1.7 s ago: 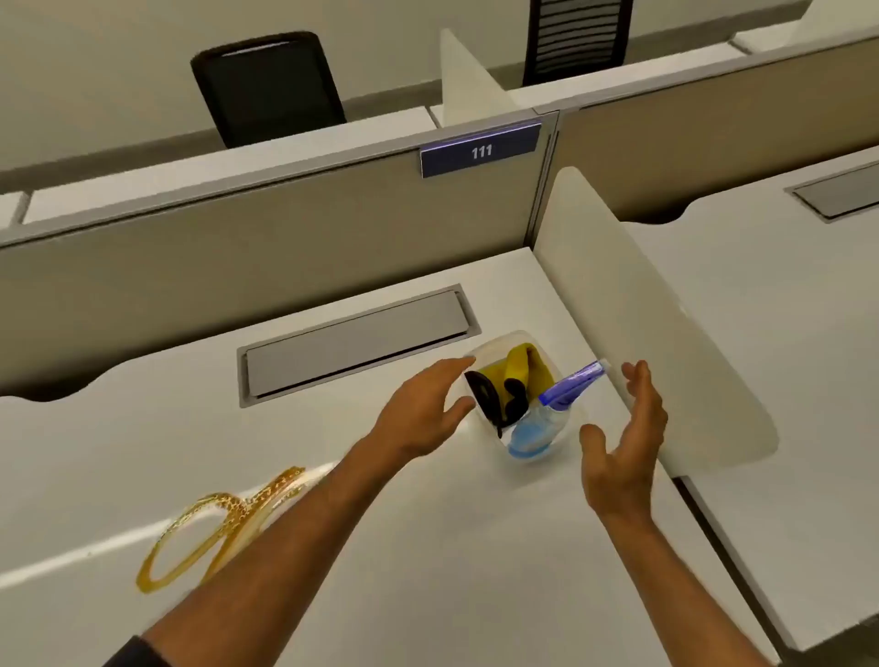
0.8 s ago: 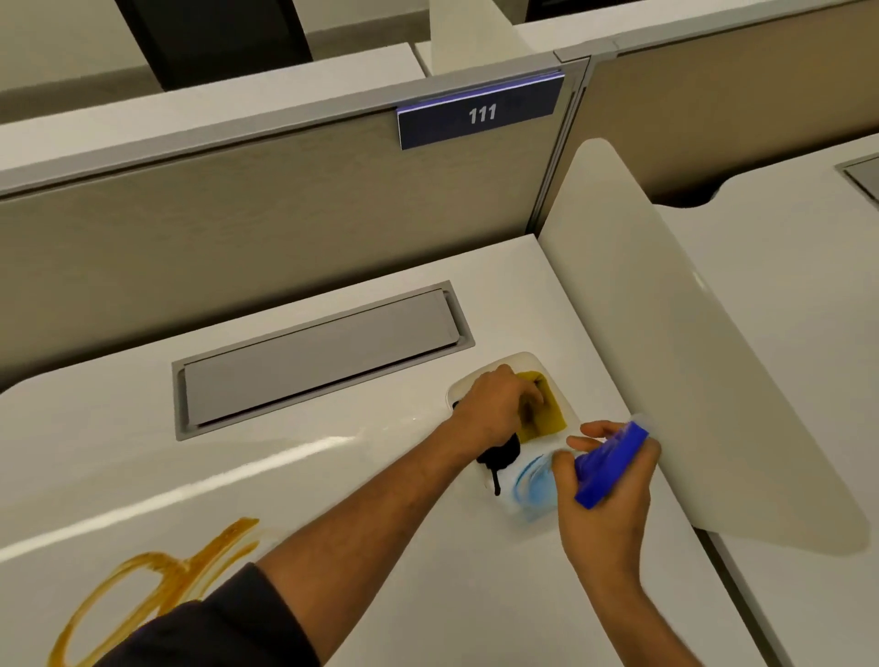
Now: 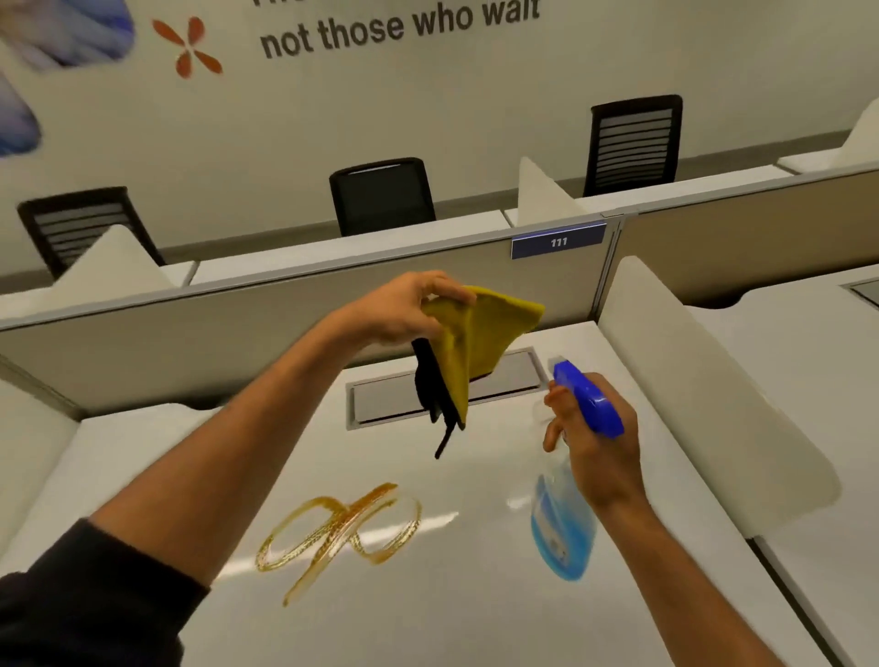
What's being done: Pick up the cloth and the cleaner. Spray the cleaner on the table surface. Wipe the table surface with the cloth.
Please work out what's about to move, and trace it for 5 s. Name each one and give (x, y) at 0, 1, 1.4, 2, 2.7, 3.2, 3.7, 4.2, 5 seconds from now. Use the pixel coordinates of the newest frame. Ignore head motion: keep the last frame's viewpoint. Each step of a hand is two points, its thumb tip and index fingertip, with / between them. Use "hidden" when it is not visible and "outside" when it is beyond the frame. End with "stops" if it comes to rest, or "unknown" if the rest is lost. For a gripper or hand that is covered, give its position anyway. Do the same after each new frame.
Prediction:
yellow cloth with black trim: (461, 347) (246, 386) (255, 389) (292, 412) (312, 491) (310, 527) (373, 475) (401, 534) (259, 603)
blue spray cleaner bottle: (567, 481) (405, 528) (426, 517) (491, 544) (540, 542) (584, 562) stops
left hand: (441, 334)/(471, 305) (228, 359)/(264, 314) (240, 366)/(278, 323) (271, 392)/(311, 352) (292, 477)/(331, 439) (300, 514)/(341, 494) (349, 499)/(379, 487) (226, 546)/(224, 519) (186, 557)/(190, 523)
right hand: (565, 387)/(557, 394) (335, 449)/(333, 474) (381, 430)/(375, 453) (454, 469)/(454, 483) (486, 540)/(531, 492) (349, 537)/(370, 471) (407, 514)/(406, 495) (370, 557)/(415, 504) (223, 647)/(250, 585)

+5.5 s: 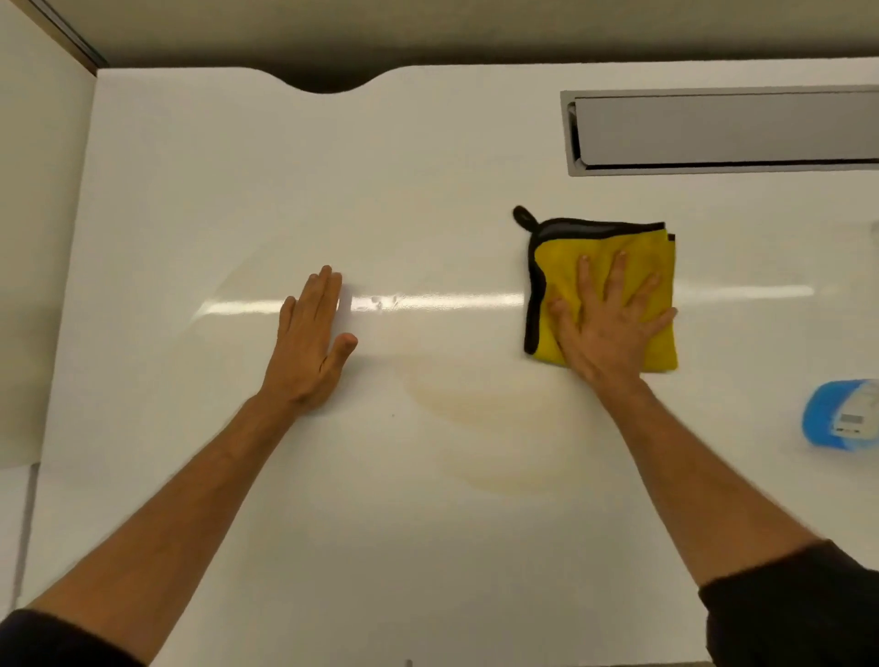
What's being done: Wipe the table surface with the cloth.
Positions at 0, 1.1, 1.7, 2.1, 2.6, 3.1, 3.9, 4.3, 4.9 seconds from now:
yellow cloth with black trim: (602, 294) (553, 308) (581, 467) (651, 284) (577, 277) (596, 361) (591, 443) (510, 298) (358, 441)
left hand: (352, 328)/(335, 277) (351, 357)/(329, 303) (394, 381)/(372, 325) (380, 347)/(352, 295) (440, 353)/(437, 300) (581, 384)/(583, 367) (358, 366)/(343, 330) (243, 351)/(226, 304) (295, 391)/(280, 333)
right hand: (553, 297)/(586, 264) (491, 339)/(529, 284) (559, 507)/(546, 455) (603, 286)/(629, 252) (563, 327)/(570, 328) (606, 439)/(608, 389) (530, 468)/(573, 397) (457, 303)/(479, 263) (322, 516)/(305, 440)

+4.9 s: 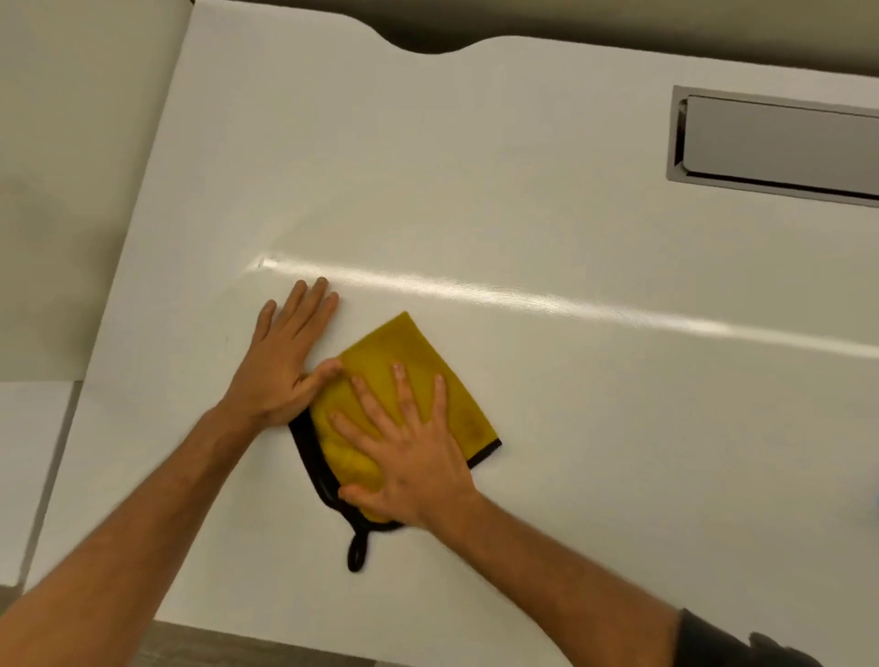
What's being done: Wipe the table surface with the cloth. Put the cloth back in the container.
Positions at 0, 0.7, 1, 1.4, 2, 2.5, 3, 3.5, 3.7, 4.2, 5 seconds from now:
yellow cloth with black trim: (393, 419) (758, 315) (444, 426) (613, 560) (686, 286) (755, 415) (726, 257) (539, 398) (530, 397) (620, 387) outside
left hand: (340, 357)/(334, 294) (351, 338)/(338, 282) (349, 339)/(337, 282) (364, 343)/(347, 283) (436, 323)/(423, 262) (433, 322)/(420, 262) (434, 322)/(419, 263) (495, 341)/(468, 280) (508, 344)/(490, 298) (534, 368)/(533, 372) outside
right hand: (346, 488)/(341, 408) (684, 305)/(730, 273) (394, 484)/(405, 408) (567, 631)/(568, 537) (616, 297)/(653, 249) (688, 420)/(737, 366) (663, 258)/(714, 215) (520, 407)/(542, 347) (594, 418)/(629, 392) (719, 401)/(740, 363) outside

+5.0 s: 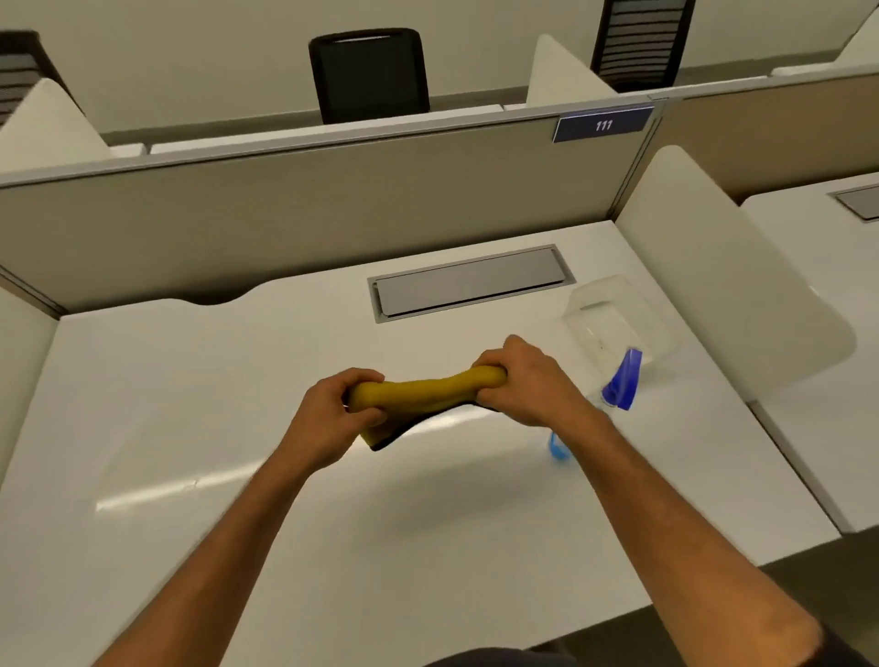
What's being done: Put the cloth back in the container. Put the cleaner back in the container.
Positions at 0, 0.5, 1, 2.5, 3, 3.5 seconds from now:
yellow cloth with black trim: (426, 399) (610, 284) (632, 286) (613, 304) stops
blue spray cleaner bottle: (599, 400) (599, 400) (599, 400) (599, 401) (671, 310) (663, 328)
left hand: (380, 412)/(384, 381) (558, 282)/(543, 280) (594, 288)/(588, 286) (629, 424)/(601, 394) (680, 321)/(668, 299) (670, 336)/(664, 323)
right hand: (475, 391)/(469, 372) (647, 237)/(652, 225) (668, 265)/(661, 246) (607, 405)/(607, 367) (673, 302)/(701, 270) (659, 314)/(683, 297)

